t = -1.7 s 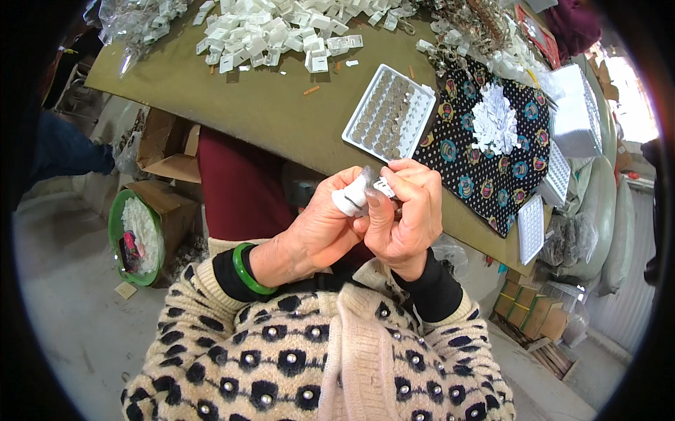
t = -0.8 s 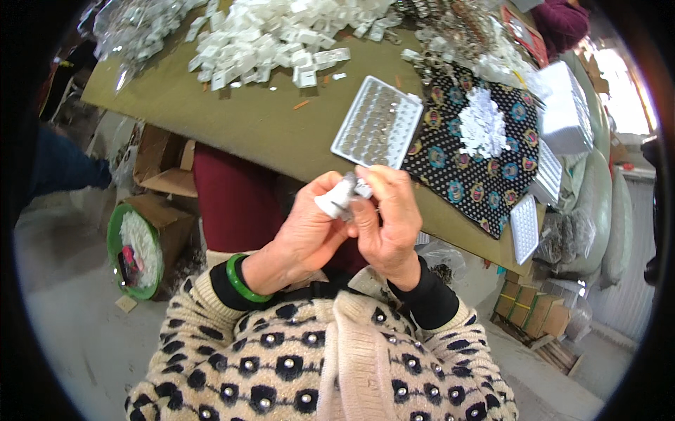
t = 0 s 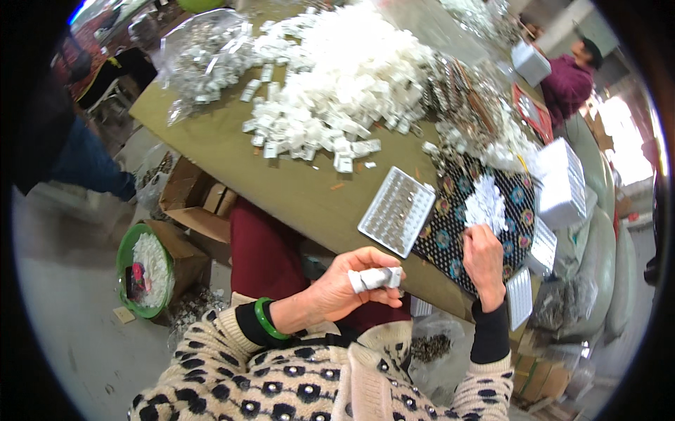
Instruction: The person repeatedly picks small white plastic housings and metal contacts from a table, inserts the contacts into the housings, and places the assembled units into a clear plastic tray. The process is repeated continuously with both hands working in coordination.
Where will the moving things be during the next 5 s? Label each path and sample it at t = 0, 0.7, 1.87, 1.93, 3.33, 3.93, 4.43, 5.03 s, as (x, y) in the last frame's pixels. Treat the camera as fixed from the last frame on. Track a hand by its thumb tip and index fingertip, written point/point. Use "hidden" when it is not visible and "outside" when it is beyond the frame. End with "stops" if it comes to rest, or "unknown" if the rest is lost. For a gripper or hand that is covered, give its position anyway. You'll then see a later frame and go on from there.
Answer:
white plastic housing with wire: (393, 277) (379, 265) (381, 273) (380, 272) hidden hidden (326, 226) (336, 238)
thin wire bundle with metal contact: hidden hidden hidden hidden (429, 163) (387, 220) (357, 236) (376, 235)
left hand: (380, 270)/(393, 264) (364, 256)/(380, 248) (372, 261)/(381, 257) (372, 262)/(380, 259) (359, 245)/(361, 245) (360, 214)/(366, 209) (322, 194)/(336, 189) (365, 243)/(370, 228)
right hand: (468, 236)/(469, 236) (397, 265)/(400, 260) (394, 271)/(397, 268) (394, 272)/(396, 269) (440, 156)/(439, 149) (413, 240)/(408, 236) (376, 243)/(370, 232) (380, 239)/(380, 237)

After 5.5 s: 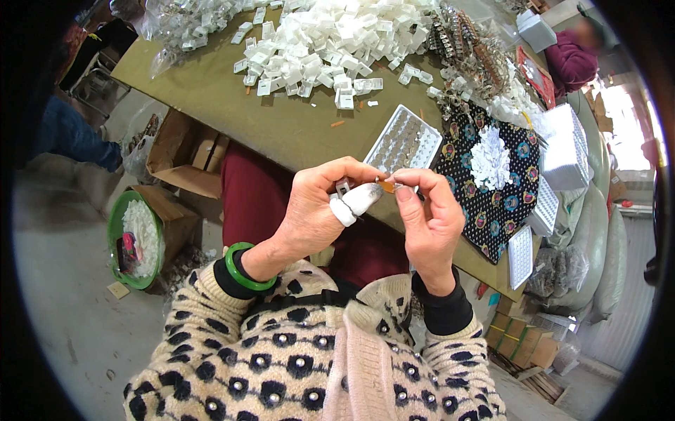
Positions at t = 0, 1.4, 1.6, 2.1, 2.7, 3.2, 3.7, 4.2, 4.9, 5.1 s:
thin wire bundle with metal contact: (388, 185) (397, 279) (392, 278) (399, 231) (393, 215) (437, 177) (394, 152) (371, 99) (412, 140) (419, 148)
white hinged plastic housing: hidden hidden hidden hidden hidden hidden hidden hidden (374, 118) (384, 135)
left hand: (374, 192)/(379, 178) (379, 276)/(386, 280) (371, 276)/(383, 279) (357, 157)/(359, 154) (331, 96)/(325, 96) (374, 157)/(378, 144) (368, 147)/(373, 133) (325, 100)/(328, 95) (368, 133)/(379, 112) (373, 143)/(388, 134)
right hand: (395, 191)/(400, 180) (401, 283)/(406, 291) (396, 282)/(398, 285) (402, 240)/(404, 233) (400, 222)/(400, 218) (436, 179)/(445, 178) (401, 157)/(407, 153) (380, 108)/(378, 102) (411, 149)/(416, 142) (423, 159)/(425, 148)

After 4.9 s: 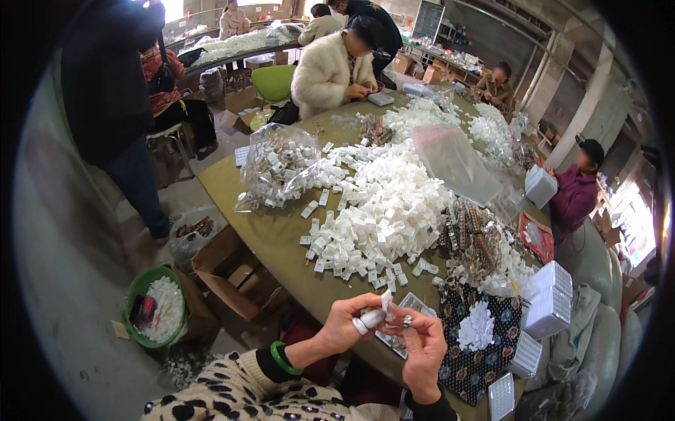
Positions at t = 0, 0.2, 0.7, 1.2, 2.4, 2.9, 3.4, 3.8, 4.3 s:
white plastic housing with wire: hidden hidden (379, 339) (376, 339) (363, 349) (361, 349) (360, 350) (358, 350) hidden
thin wire bundle with metal contact: (407, 321) (411, 326) (415, 348) (404, 345) (390, 339) (386, 336) (382, 348) (379, 357) (370, 355)
white hinged plastic housing: (387, 304) (392, 316) (402, 335) (400, 335) (384, 328) (381, 325) (393, 353) (381, 351) (374, 340)
left hand: (382, 313)/(391, 300) (383, 320)/(394, 314) (390, 344)/(399, 332) (393, 352)/(398, 337) (377, 332)/(383, 328) (375, 329)/(386, 326) (378, 362)/(388, 350) (372, 353)/(379, 349) (374, 344)/(370, 337)
right hand: (406, 326)/(409, 322) (412, 333)/(415, 326) (419, 350)/(422, 345) (407, 350)/(408, 348) (395, 345)/(398, 344) (388, 349)/(395, 343) (386, 358)/(388, 347) (428, 326)/(427, 326) (421, 317)/(424, 312)

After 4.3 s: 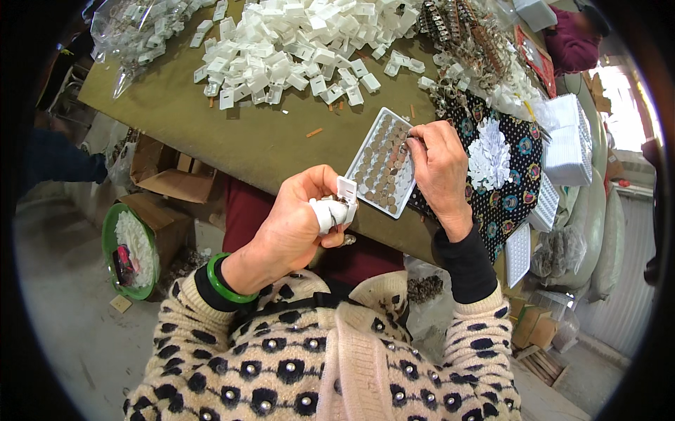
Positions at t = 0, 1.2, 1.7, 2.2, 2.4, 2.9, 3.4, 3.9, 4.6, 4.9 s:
white plastic housing with wire: hidden (323, 191) (326, 197) (332, 206) (332, 210) hidden hidden hidden hidden hidden
thin wire bundle with metal contact: (347, 226) (356, 196) (364, 197) (368, 205) (367, 207) (365, 213) (371, 221) (373, 229) (370, 245) (371, 248)
white hinged plastic housing: (347, 199) (357, 180) (365, 181) (375, 192) (375, 196) (370, 185) (379, 188) (384, 199) (382, 214) (384, 213)
left hand: (349, 205)/(339, 194) (343, 194)/(352, 173) (360, 204)/(361, 177) (369, 215)/(367, 190) (365, 218)/(364, 197) (345, 195)/(365, 178) (350, 196)/(368, 180) (359, 213)/(373, 197) (361, 217)/(372, 208) (361, 218)/(372, 209)
right hand: (412, 142)/(415, 134) (411, 157)/(409, 149) (385, 200)/(384, 187) (381, 207)/(382, 197) (382, 217)/(383, 206) (409, 165)/(406, 154) (387, 199)/(394, 188) (382, 215)/(388, 209) (393, 208)/(396, 180) (395, 207)/(398, 191)

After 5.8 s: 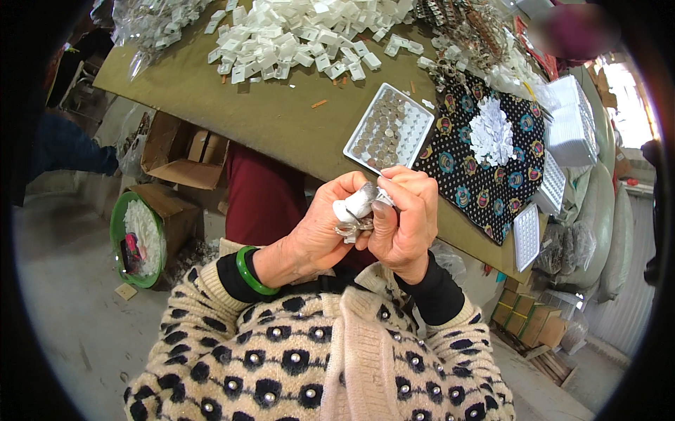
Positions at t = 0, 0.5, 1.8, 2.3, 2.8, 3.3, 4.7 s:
white hinged plastic housing: (383, 198) (377, 204) (382, 204) (383, 206) (381, 214) hidden (335, 157)
thin wire bundle with metal contact: hidden hidden hidden hidden hidden (440, 104) (384, 161)
left hand: (370, 188)/(366, 196) (362, 192)/(371, 184) (362, 188)/(381, 185) (368, 191)/(386, 185) (375, 206)/(385, 202) (353, 178)/(368, 171) (370, 164)/(372, 142)
right hand: (369, 199)/(381, 178) (487, 169)/(486, 155) (397, 204)/(403, 199) (391, 206)/(398, 202) (390, 224)/(392, 213) (450, 97)/(442, 87) (382, 151)/(388, 146)

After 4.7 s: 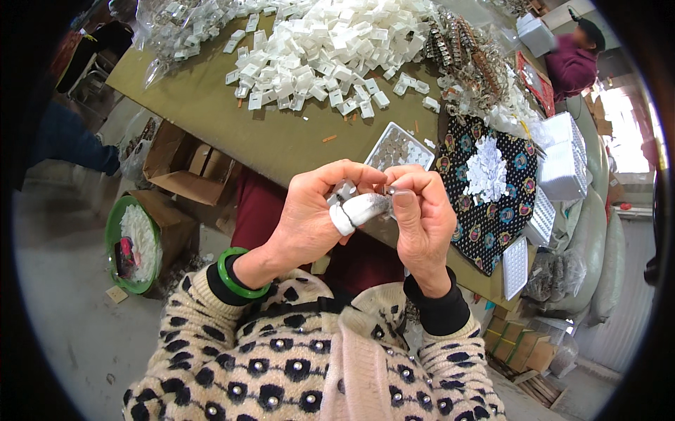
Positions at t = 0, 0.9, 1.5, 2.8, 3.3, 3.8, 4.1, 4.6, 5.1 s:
white hinged plastic housing: (344, 193) (337, 204) hidden hidden hidden hidden hidden hidden hidden
thin wire bundle with metal contact: (389, 200) (377, 201) (380, 204) (364, 232) (384, 220) (379, 220) (380, 213) (381, 225) (398, 220)
left hand: (376, 201)/(379, 182) (369, 205)/(368, 191) (362, 206)/(369, 205) (352, 228)/(360, 226) outside (259, 78)/(256, 73) (251, 48)/(255, 36) (369, 204)/(369, 175) (364, 205)/(374, 188)
right hand: (389, 192)/(393, 187) (386, 199)/(383, 192) (377, 215)/(383, 197) (371, 233)/(374, 229) (390, 225)/(393, 219) (384, 225)/(386, 217) (385, 219)/(389, 213) (382, 231)/(387, 225) (400, 230)/(404, 221)

